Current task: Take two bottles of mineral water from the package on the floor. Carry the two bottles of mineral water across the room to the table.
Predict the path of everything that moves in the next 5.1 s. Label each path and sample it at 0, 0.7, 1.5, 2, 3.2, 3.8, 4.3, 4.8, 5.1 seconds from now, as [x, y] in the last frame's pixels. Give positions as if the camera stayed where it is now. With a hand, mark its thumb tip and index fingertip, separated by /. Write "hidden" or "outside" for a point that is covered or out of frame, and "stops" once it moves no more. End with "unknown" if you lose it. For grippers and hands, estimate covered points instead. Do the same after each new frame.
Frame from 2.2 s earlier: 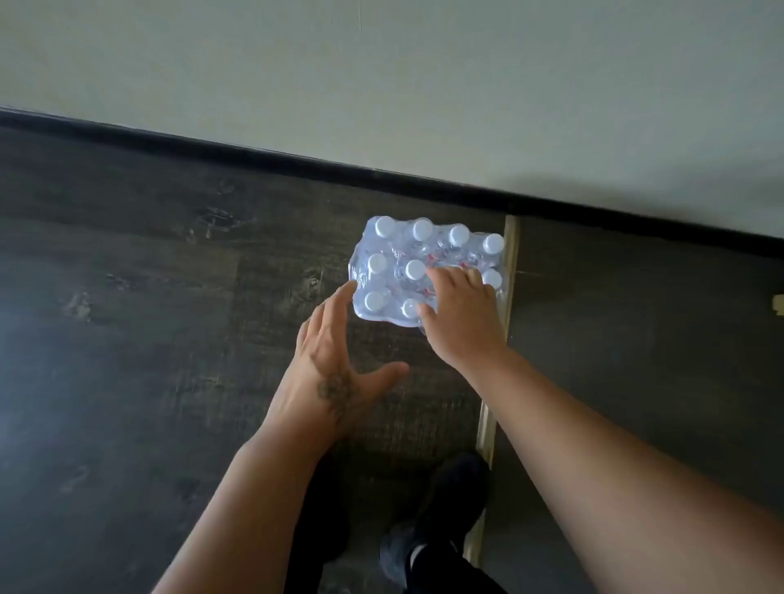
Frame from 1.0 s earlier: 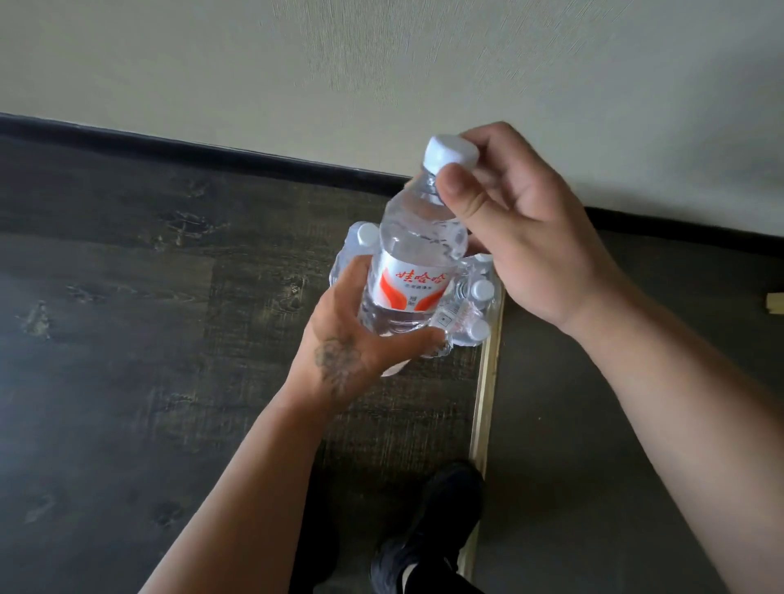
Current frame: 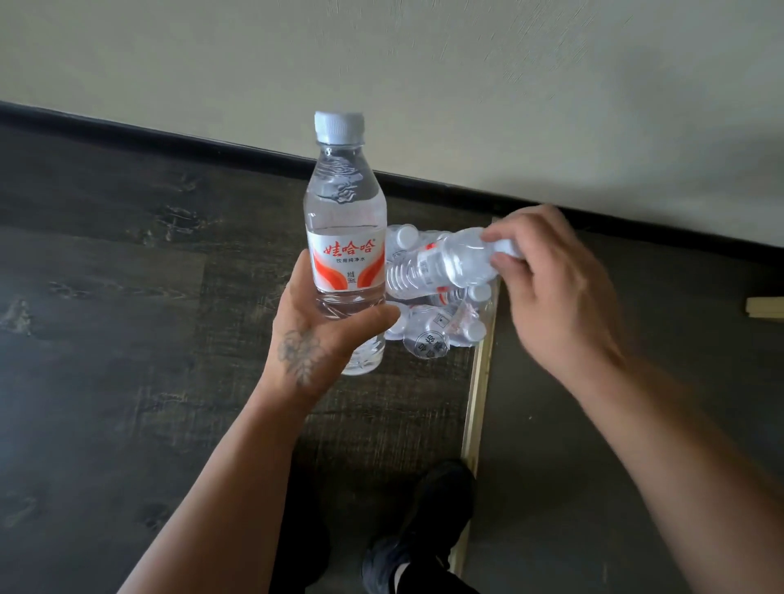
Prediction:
clear water bottle with red and white label: [348, 251] [416, 287] [403, 255] hidden hidden hidden hidden hidden hidden
clear water bottle with red and white label: [441, 262] [467, 316] [482, 281] hidden hidden hidden hidden hidden hidden
left hand: [393, 306]/[360, 249] [434, 361]/[427, 289] [444, 321]/[420, 265] unknown
right hand: [504, 254]/[496, 238] [497, 331]/[478, 305] [441, 321]/[464, 264] unknown

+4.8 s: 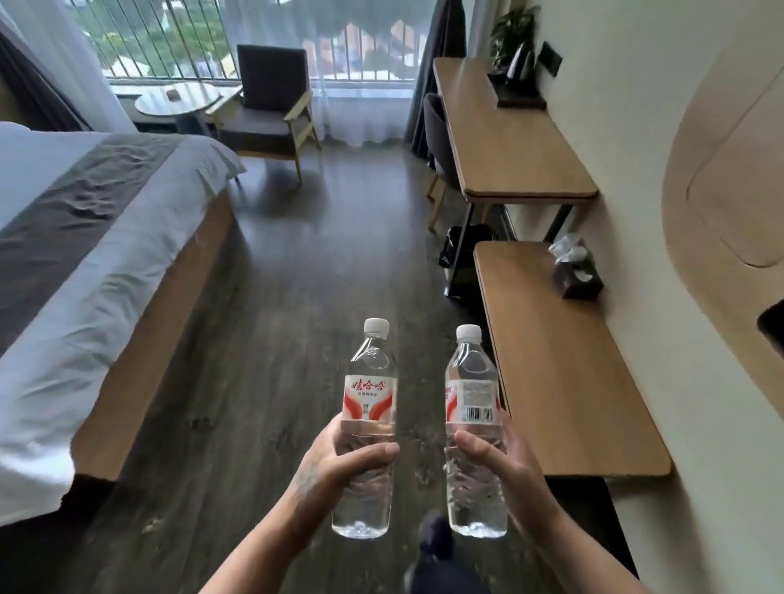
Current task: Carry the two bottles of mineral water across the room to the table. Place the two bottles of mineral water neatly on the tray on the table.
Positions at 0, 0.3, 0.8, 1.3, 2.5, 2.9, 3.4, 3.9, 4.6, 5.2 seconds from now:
clear water bottle with red and white label: [368, 429] [372, 259] [365, 125] [367, 57] [388, 7] [422, 5] [461, 7] [478, 13] [527, 33] [542, 68]
clear water bottle with red and white label: [473, 431] [442, 262] [414, 137] [403, 68] [407, 7] [439, 14] [468, 13] [477, 13] [530, 46] [545, 74]
left hand: [400, 456]/[389, 427] [391, 265]/[385, 267] [377, 130]/[379, 128] [376, 53]/[375, 66] [391, 5]/[392, 11] [424, 5]/[426, 10] [458, 6]/[462, 13] [471, 10]/[477, 20] [516, 38]/[527, 36] [531, 71]/[545, 71]
right hand: [455, 443]/[458, 412] [431, 258]/[433, 254] [404, 132]/[408, 139] [395, 62]/[399, 71] [403, 1]/[408, 9] [434, 9]/[439, 18] [464, 6]/[470, 19] [473, 10]/[481, 16] [517, 48]/[532, 49] [532, 76]/[550, 76]

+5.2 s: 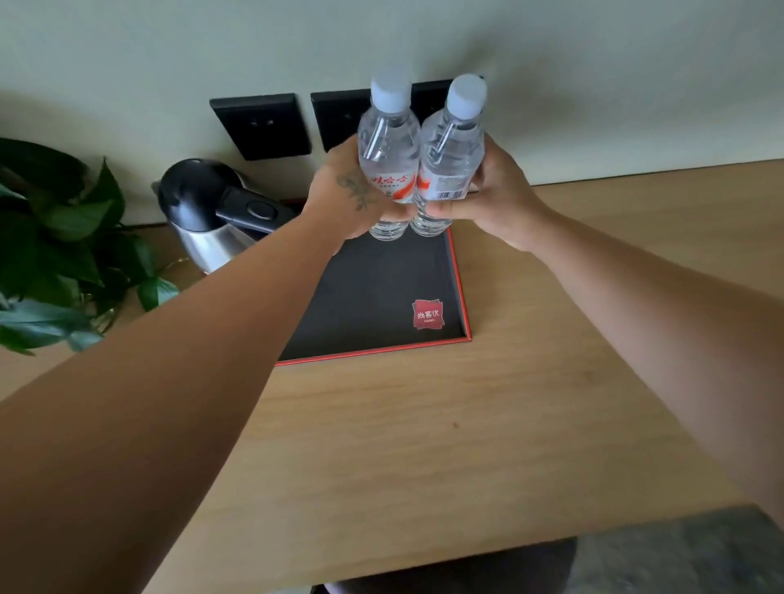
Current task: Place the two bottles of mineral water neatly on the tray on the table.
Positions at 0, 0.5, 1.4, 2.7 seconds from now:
clear water bottle with red and white label: [390, 169] [391, 179] [386, 181] [383, 187]
clear water bottle with red and white label: [446, 167] [443, 172] [433, 177] [430, 186]
left hand: [414, 215]/[387, 160] [411, 210]/[382, 168] [377, 213]/[358, 176] [380, 144]/[387, 113]
right hand: [433, 216]/[446, 151] [427, 213]/[440, 154] [432, 211]/[440, 157] [421, 130]/[458, 102]

